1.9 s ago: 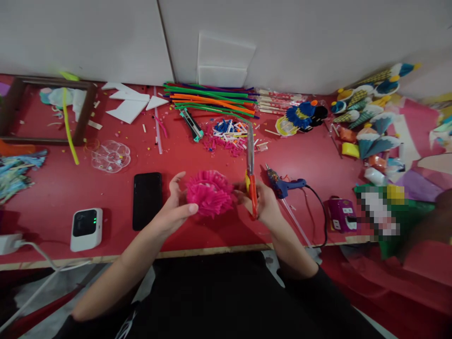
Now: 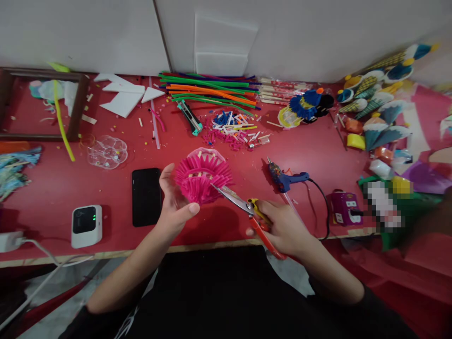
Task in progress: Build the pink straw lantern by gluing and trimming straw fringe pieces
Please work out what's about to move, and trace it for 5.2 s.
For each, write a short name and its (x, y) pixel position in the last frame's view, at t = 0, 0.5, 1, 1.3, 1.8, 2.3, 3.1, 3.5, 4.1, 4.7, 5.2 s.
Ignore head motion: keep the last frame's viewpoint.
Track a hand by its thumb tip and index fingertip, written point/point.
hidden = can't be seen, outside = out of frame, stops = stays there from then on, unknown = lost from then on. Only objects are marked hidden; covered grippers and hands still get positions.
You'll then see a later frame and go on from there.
pink straw lantern: (203, 175) (204, 176) (206, 174) (205, 171) (204, 172) (204, 173) (191, 170) (196, 177) (198, 185) (204, 191) (196, 182)
scissors with yellow and orange handles: (251, 208) (251, 208) (250, 208) (249, 204) (248, 203) (249, 205) (253, 187) (243, 184) (239, 185) stops
left hand: (198, 204)/(175, 167) (200, 203)/(179, 169) (200, 196)/(181, 167) (199, 192)/(181, 166) (197, 192)/(180, 165) (198, 193)/(180, 166) (178, 182)/(170, 168) (181, 185)/(176, 168) (198, 210)/(179, 170) (213, 219)/(188, 176) (186, 195)/(176, 174)
right hand: (242, 229)/(261, 223) (241, 228)/(262, 224) (239, 224)/(264, 226) (236, 219)/(261, 224) (241, 217)/(261, 220) (237, 220)/(257, 223) (248, 197)/(259, 193) (246, 188)/(242, 184) (232, 173)/(225, 178) (217, 181)/(213, 181) (249, 162)/(238, 156)

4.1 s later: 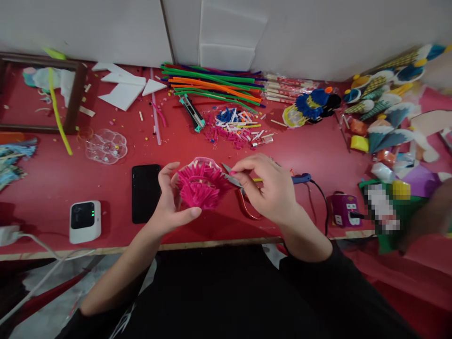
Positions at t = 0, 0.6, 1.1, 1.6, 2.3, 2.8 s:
pink straw lantern: (201, 184) (206, 190) (198, 181) (198, 175) (195, 169) (186, 171)
scissors with yellow and orange handles: (242, 186) (242, 186) (242, 186) (247, 186) (261, 185) (255, 215)
left hand: (200, 210)/(181, 168) (214, 219)/(190, 174) (188, 194)/(178, 172) (170, 184)/(186, 167) (172, 190)/(183, 169) (201, 208)/(177, 176)
right hand: (236, 174)/(228, 178) (220, 181)/(216, 180) (252, 161)/(240, 154) (261, 194)/(256, 191) (264, 197)/(266, 196) (253, 225)/(268, 217)

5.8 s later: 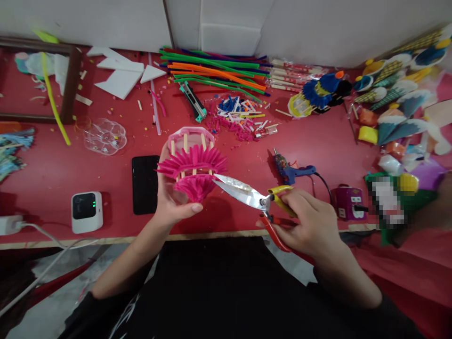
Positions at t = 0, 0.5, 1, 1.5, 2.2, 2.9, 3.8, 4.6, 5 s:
pink straw lantern: hidden (197, 170) (199, 171) (202, 170) (210, 173) (217, 183) (218, 181) (221, 176) (222, 178)
scissors with yellow and orange handles: (263, 202) (265, 202) (261, 204) (261, 203) (249, 181) stops
right hand: (263, 214)/(275, 207) (265, 216)/(283, 207) (263, 217)/(278, 209) (263, 217)/(277, 213) (259, 189)/(252, 182) (232, 192)/(225, 190) (222, 192)/(223, 190) (231, 193)/(241, 168) (228, 194)/(237, 164)

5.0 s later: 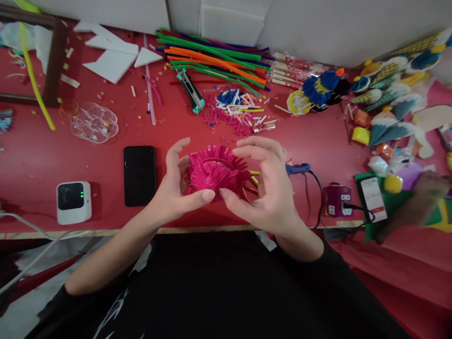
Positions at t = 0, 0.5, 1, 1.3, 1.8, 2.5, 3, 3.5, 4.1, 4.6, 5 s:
pink straw lantern: (218, 170) (210, 161) (208, 160) (207, 165) (162, 146) (150, 138) (157, 142) (164, 147) (176, 152) (191, 141) (195, 148)
scissors with yellow and orange handles: (251, 176) (251, 176) (251, 176) (251, 176) (245, 174) (256, 162) stops
red lighter: (266, 126) (266, 126) (266, 126) (266, 126) (266, 126) (266, 126) (266, 126) (272, 119) (280, 111) (235, 151) (237, 153)
pink straw trimmings: hidden hidden hidden hidden (202, 178) (199, 180) (201, 167) (212, 136) (212, 136) hidden hidden
left hand: (216, 194)/(193, 142) (198, 187)/(185, 141) (196, 196)/(191, 150) (169, 158)/(194, 161) (129, 138)/(161, 138) (99, 135)/(148, 126) (111, 128)/(153, 129) (122, 136)/(154, 135) (150, 154)/(174, 144) (167, 133)/(183, 135) (178, 151)/(186, 143)
right hand: (223, 186)/(233, 156) (230, 186)/(245, 165) (229, 185)/(238, 157) (228, 168)/(227, 165) (253, 189)/(248, 179) (191, 196)/(182, 176) (200, 172)/(197, 174) (263, 122)/(252, 119) (273, 118)/(270, 119) (217, 154)/(220, 152) unknown

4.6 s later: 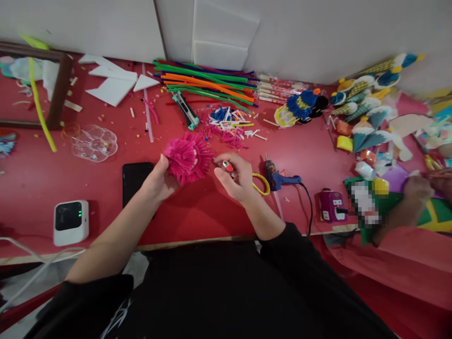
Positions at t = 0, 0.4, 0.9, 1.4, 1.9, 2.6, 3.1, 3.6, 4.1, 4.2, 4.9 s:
pink straw lantern: (189, 157) (192, 163) (192, 161) (186, 155) (189, 158) (189, 158) (190, 159) (190, 159) (192, 161) (195, 159) (202, 155)
red lighter: (229, 168) (231, 169) (233, 170) (226, 164) (220, 169) (218, 170) (217, 170) (219, 168) (222, 166) (221, 169) (233, 161)
left hand: (166, 152)/(181, 152) (176, 167)/(183, 159) (180, 176)/(179, 149) (180, 171)/(165, 144) (192, 185)/(168, 144) (191, 180)/(169, 146) (191, 183)/(170, 145) (192, 179)/(171, 146) (189, 179)/(166, 147) (183, 174)/(166, 148) (179, 167)/(181, 155)

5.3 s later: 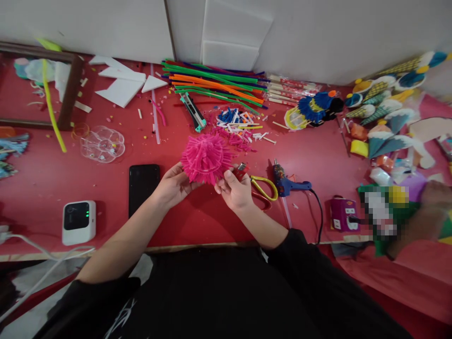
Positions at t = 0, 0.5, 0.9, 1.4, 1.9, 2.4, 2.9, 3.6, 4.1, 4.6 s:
pink straw lantern: (206, 158) (202, 161) (201, 162) (196, 162) (201, 158) (194, 159) (199, 163) (199, 163) (199, 163) (204, 158)
red lighter: (240, 171) (238, 170) (234, 172) (228, 176) (230, 175) (221, 191) (225, 174) (224, 173) (229, 173) (237, 167)
left hand: (196, 171)/(192, 167) (192, 165)/(185, 167) (184, 157)/(188, 159) (178, 176)/(192, 161) (186, 168)/(195, 160) (178, 160)/(182, 163) (185, 161)/(190, 162) (183, 159)/(188, 161) (182, 158)/(189, 161) (179, 162)/(192, 159)
right hand: (225, 171)/(226, 173) (228, 168)/(227, 177) (219, 174)/(222, 180) (209, 180)/(215, 185) (211, 177)/(211, 184) (223, 185)/(214, 191) (221, 174)/(231, 180) (220, 176)/(230, 181) (231, 170)/(230, 175) (223, 167)/(227, 174)

